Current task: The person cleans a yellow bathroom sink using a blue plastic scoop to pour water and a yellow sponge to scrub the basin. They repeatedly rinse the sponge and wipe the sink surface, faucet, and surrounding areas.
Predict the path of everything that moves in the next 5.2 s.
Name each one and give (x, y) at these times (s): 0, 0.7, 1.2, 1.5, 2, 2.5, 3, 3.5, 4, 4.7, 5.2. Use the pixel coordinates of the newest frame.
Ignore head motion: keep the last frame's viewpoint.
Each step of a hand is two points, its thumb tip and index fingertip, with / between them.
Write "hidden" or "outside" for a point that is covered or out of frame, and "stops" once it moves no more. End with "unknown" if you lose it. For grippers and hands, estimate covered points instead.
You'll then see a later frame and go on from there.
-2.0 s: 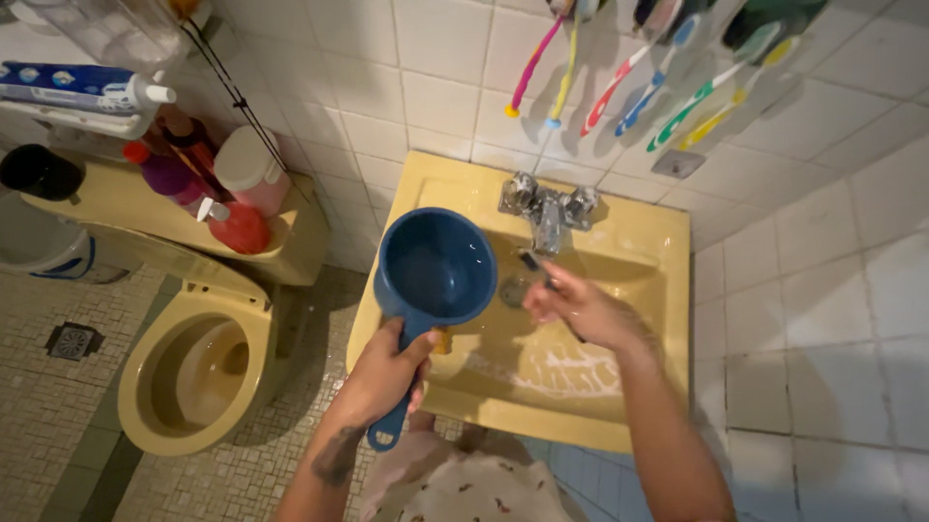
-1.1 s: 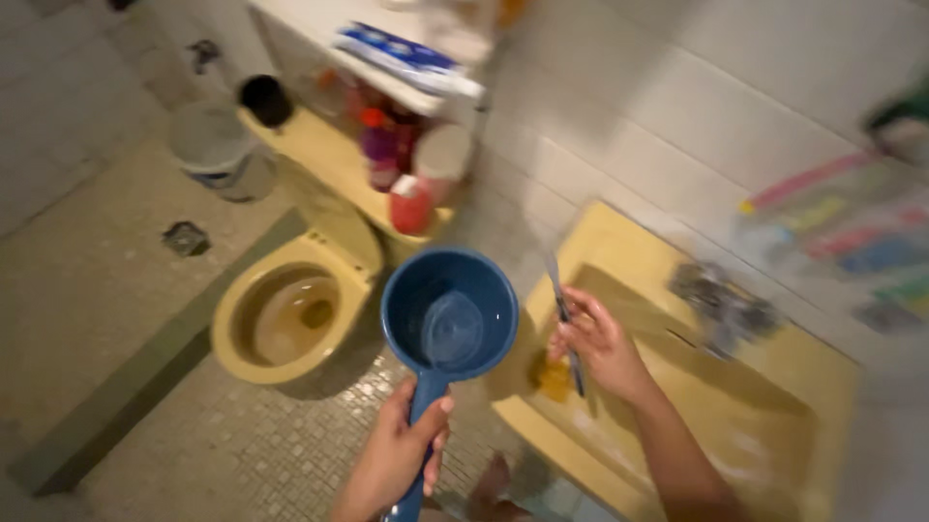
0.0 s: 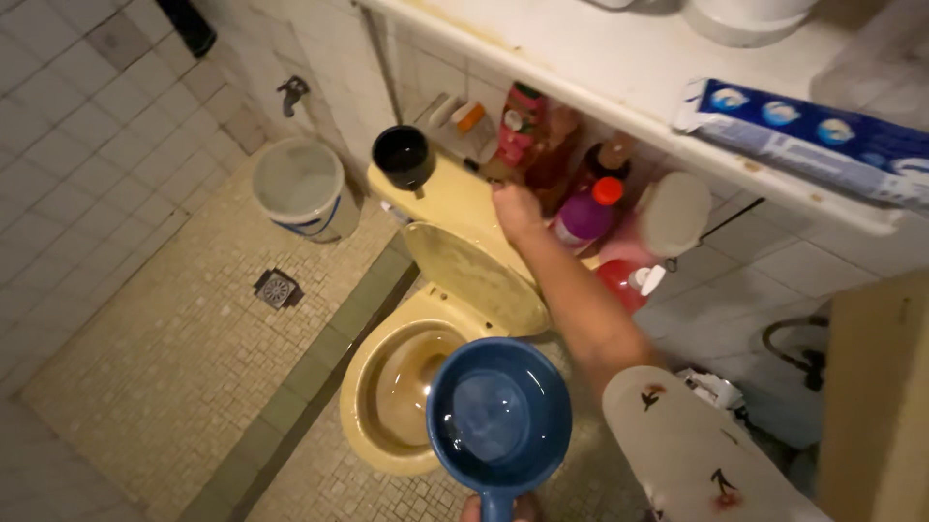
blue plastic water scoop: (499, 426) (676, 434) outside outside outside outside outside outside outside stops
yellow scrub sponge: (896, 507) (896, 507) outside outside outside outside outside outside (923, 463) outside outside
left hand: (523, 503)/(508, 476) outside outside outside outside outside outside outside outside outside outside
right hand: (503, 196)/(500, 193) outside outside outside outside outside outside outside (923, 478)/outside outside outside

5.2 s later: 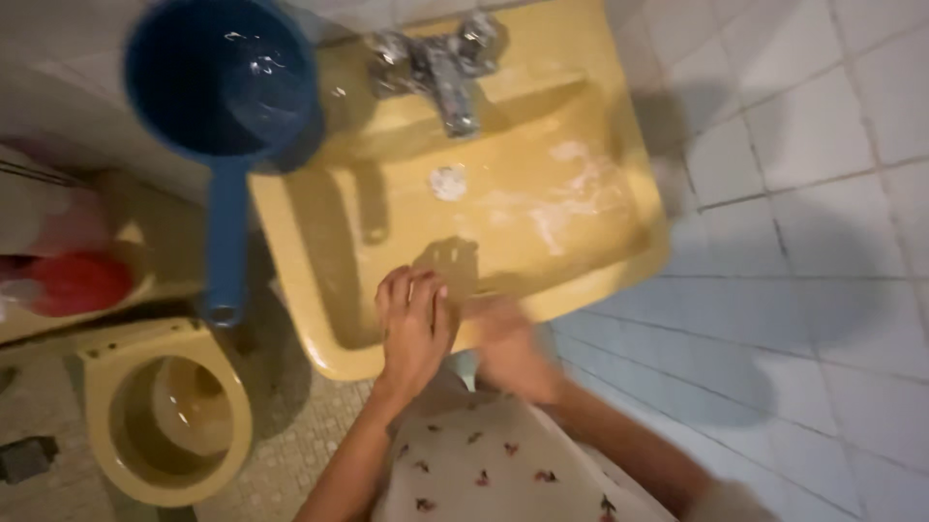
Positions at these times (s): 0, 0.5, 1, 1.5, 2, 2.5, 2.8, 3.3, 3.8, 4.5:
yellow scrub sponge: (578, 249) (649, 205) (636, 107) (619, 51) (588, 52) (598, 119) (578, 152) (517, 140) (575, 175) (601, 160)
left hand: (440, 292)/(439, 280) (521, 276)/(512, 256) (585, 243)/(585, 229) (582, 201)/(576, 192) (481, 75)/(448, 25) (467, 54)/(422, 22) (467, 57)/(419, 29) (465, 58)/(418, 29) (467, 56)/(417, 28) (451, 52)/(425, 30)
right hand: (487, 331)/(480, 310) (646, 228)/(647, 196) (632, 131)/(645, 88) (616, 87)/(627, 43) (592, 78)/(583, 40) (622, 107)/(607, 90) (581, 173)/(573, 148) (529, 162)/(513, 155) (575, 190)/(565, 187) (602, 161)/(593, 146)

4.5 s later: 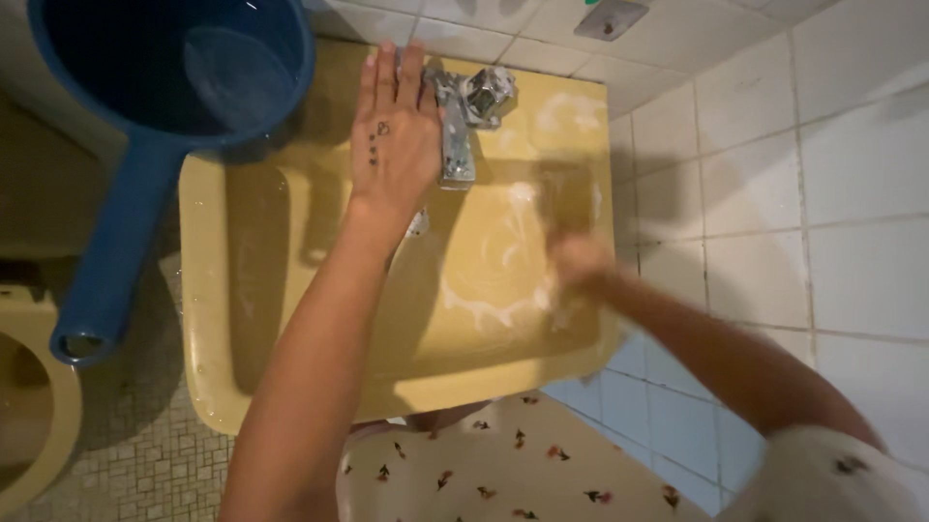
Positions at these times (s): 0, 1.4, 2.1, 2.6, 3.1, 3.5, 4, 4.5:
yellow scrub sponge: (556, 246) (469, 277) (502, 232) (425, 212) (378, 195) (514, 189) (497, 182) (455, 185)
left hand: (441, 109)/(419, 79) (299, 372)/(285, 356) (291, 363)/(280, 351) (290, 358)/(278, 352) (293, 354)/(274, 349) stops
right hand: (557, 247)/(551, 231) (472, 289)/(477, 288) (481, 256)/(473, 249) (438, 223)/(428, 214) (419, 202)/(415, 203) (476, 193)/(476, 190) (447, 183)/(449, 178) (432, 167)/(436, 161)

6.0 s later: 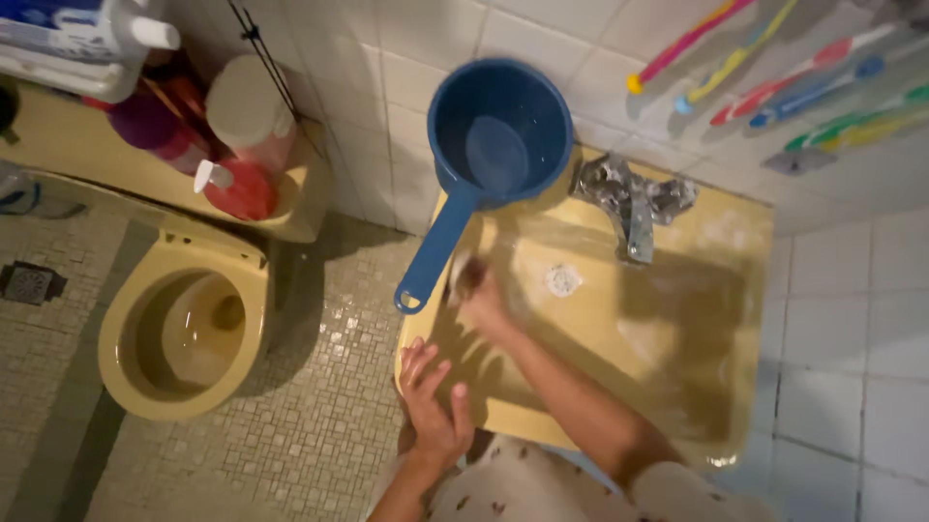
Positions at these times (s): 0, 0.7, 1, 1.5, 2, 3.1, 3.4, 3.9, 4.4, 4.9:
blue plastic water scoop: (493, 145) (498, 152) (495, 136) (335, 191) (314, 243) (309, 215) (343, 181) (445, 152) (476, 137) (489, 137)
yellow scrub sponge: (466, 274) (473, 244) (477, 229) (485, 200) (476, 138) (449, 212) (447, 246) (482, 229) (476, 216) (547, 242)
left hand: (458, 384)/(443, 363) (468, 235)/(461, 252) (468, 242)/(454, 255) (335, 334)/(323, 345) (317, 386)/(310, 394) (319, 344)/(313, 347) (345, 317)/(336, 325) (419, 275)/(411, 271) (452, 235)/(440, 242) (462, 235)/(448, 244)
right hand: (467, 274)/(467, 264) (442, 297)/(448, 288) (455, 243)/(452, 245) (487, 218)/(476, 194) (494, 170)/(490, 145) (460, 211)/(451, 202) (445, 247)/(461, 224) (473, 228)/(474, 214) (496, 244)/(498, 239) (542, 252)/(529, 232)

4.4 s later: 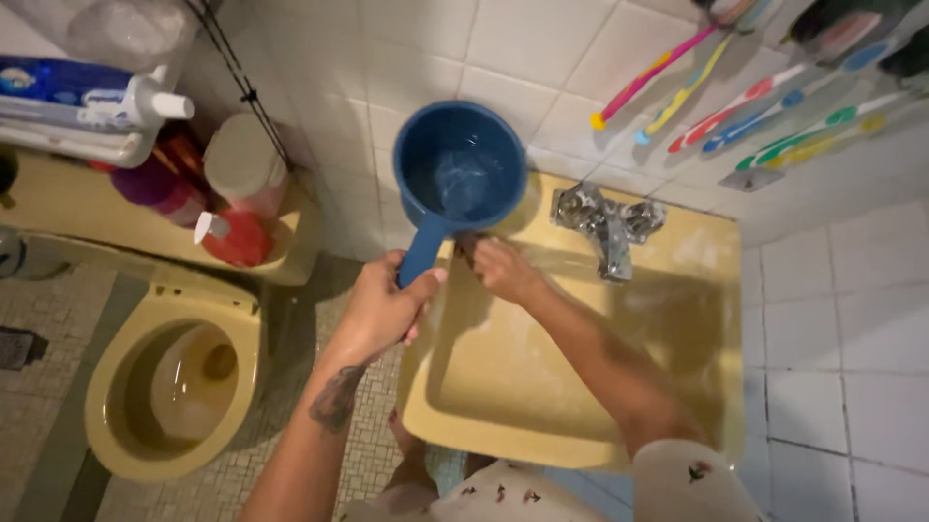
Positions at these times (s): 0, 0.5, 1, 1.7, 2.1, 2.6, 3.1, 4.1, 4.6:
blue plastic water scoop: (456, 177) (468, 177) (458, 168) (480, 190) stops
yellow scrub sponge: (467, 248) (537, 268) (609, 271) (633, 299) (671, 297) (558, 341) (651, 380) (505, 375) (431, 373)
left hand: (440, 268)/(430, 275) (449, 267)/(438, 276) (426, 244)/(437, 271) (379, 360)/(393, 361) (456, 386)/(448, 388) (453, 384)/(445, 388) (437, 385)/(426, 380) (436, 403)/(423, 395) (440, 425)/(410, 400)
right hand: (488, 273)/(489, 268) (533, 277)/(519, 260) (597, 285)/(589, 272) (621, 300)/(615, 292) (666, 306)/(659, 299) (585, 351)/(577, 346) (641, 407)/(625, 399) (454, 324)/(451, 314) (439, 379)/(426, 362)

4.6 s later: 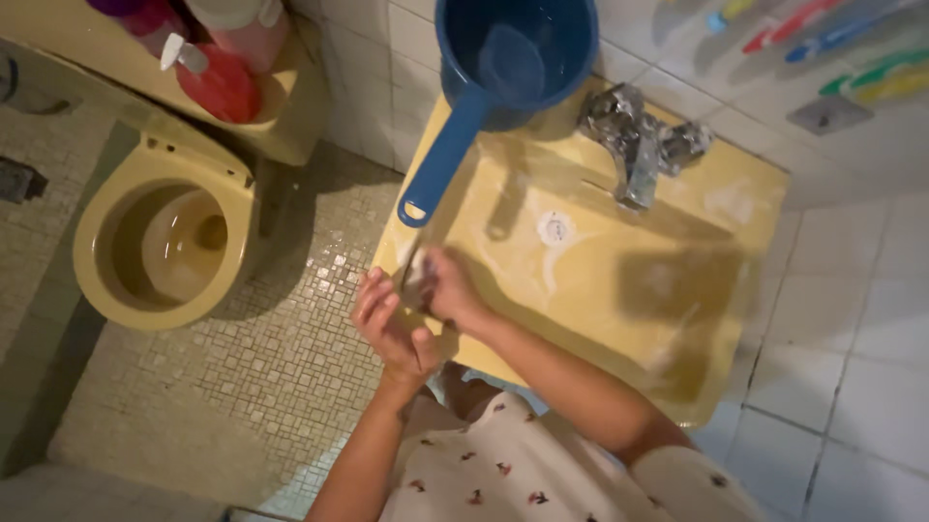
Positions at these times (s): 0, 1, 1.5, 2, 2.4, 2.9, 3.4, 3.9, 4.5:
yellow scrub sponge: (417, 274) (492, 216) (519, 252) (588, 220) (555, 276) (544, 227) (575, 228) (540, 215) (615, 221)
left hand: (420, 324)/(391, 293) (427, 314)/(412, 291) (433, 311)/(424, 297) (434, 305)/(423, 297) (440, 303)/(429, 292) (444, 301)/(434, 291) (444, 303)/(434, 296) (452, 307)/(443, 302) (695, 157)/(728, 139)
right hand: (424, 281)/(413, 262) (493, 224)/(493, 232) (517, 238)/(518, 247) (584, 232)/(577, 219) (558, 287)/(554, 272) (538, 249)/(532, 237) (585, 241)/(573, 226) (538, 230)/(540, 222) (591, 233)/(590, 217)

